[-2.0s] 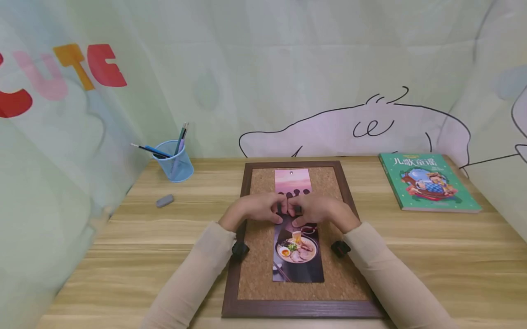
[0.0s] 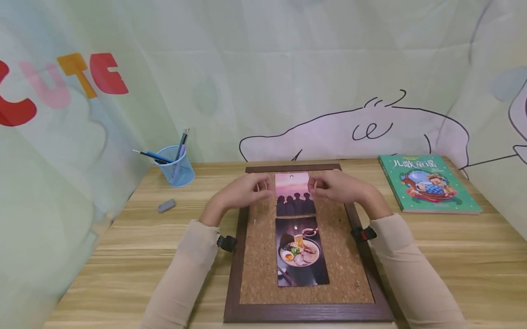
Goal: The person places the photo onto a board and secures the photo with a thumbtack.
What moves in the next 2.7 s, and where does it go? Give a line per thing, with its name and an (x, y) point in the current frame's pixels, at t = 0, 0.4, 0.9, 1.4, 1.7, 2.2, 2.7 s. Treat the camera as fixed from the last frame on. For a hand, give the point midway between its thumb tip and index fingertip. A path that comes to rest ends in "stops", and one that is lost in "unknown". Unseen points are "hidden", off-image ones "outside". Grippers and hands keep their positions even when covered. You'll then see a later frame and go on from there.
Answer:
left hand: (262, 193) (259, 187) (258, 183) (259, 183) (259, 183) (258, 182) (251, 179)
right hand: (300, 193) (300, 185) (300, 184) (298, 183) (298, 181) (298, 177) (300, 174)

